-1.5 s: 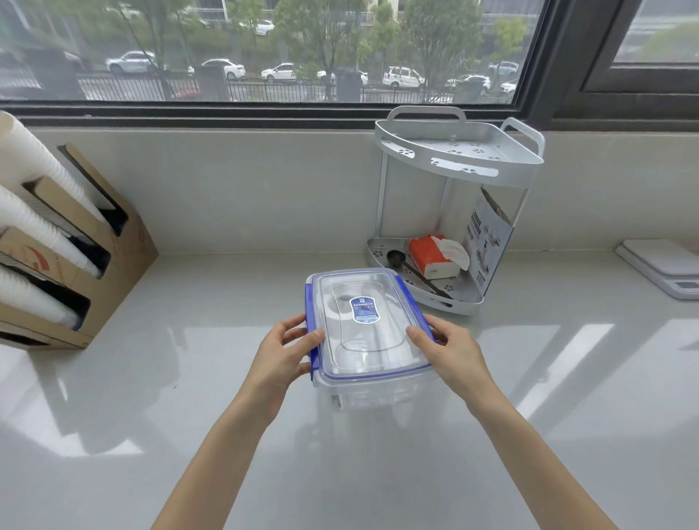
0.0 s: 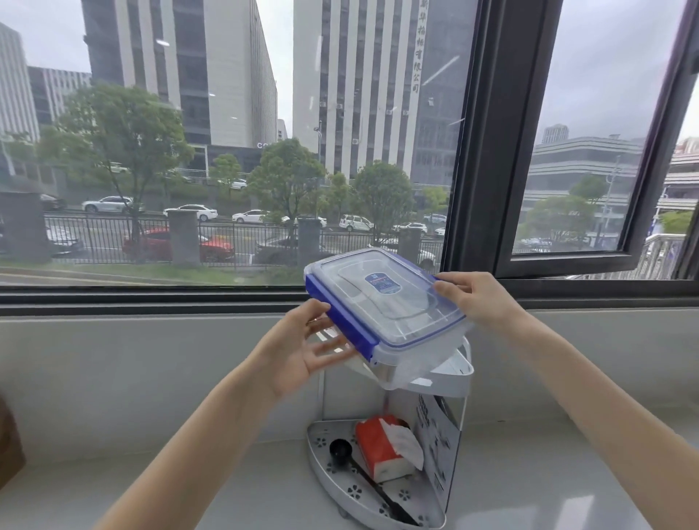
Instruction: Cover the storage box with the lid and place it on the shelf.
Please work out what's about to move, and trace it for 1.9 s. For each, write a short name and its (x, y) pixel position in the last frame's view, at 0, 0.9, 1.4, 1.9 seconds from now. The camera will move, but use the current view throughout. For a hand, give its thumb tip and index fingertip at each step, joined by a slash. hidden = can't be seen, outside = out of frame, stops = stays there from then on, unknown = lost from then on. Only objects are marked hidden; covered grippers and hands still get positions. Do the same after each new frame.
clear plastic storage box with blue-clipped lid: (388, 313) (382, 323) stops
left hand: (335, 310)/(341, 309) (348, 323)/(359, 327) (348, 329)/(359, 327) (337, 314)/(344, 312)
right hand: (431, 283)/(425, 281) (417, 297)/(416, 294) (418, 301)/(415, 303) (407, 301)/(409, 288)

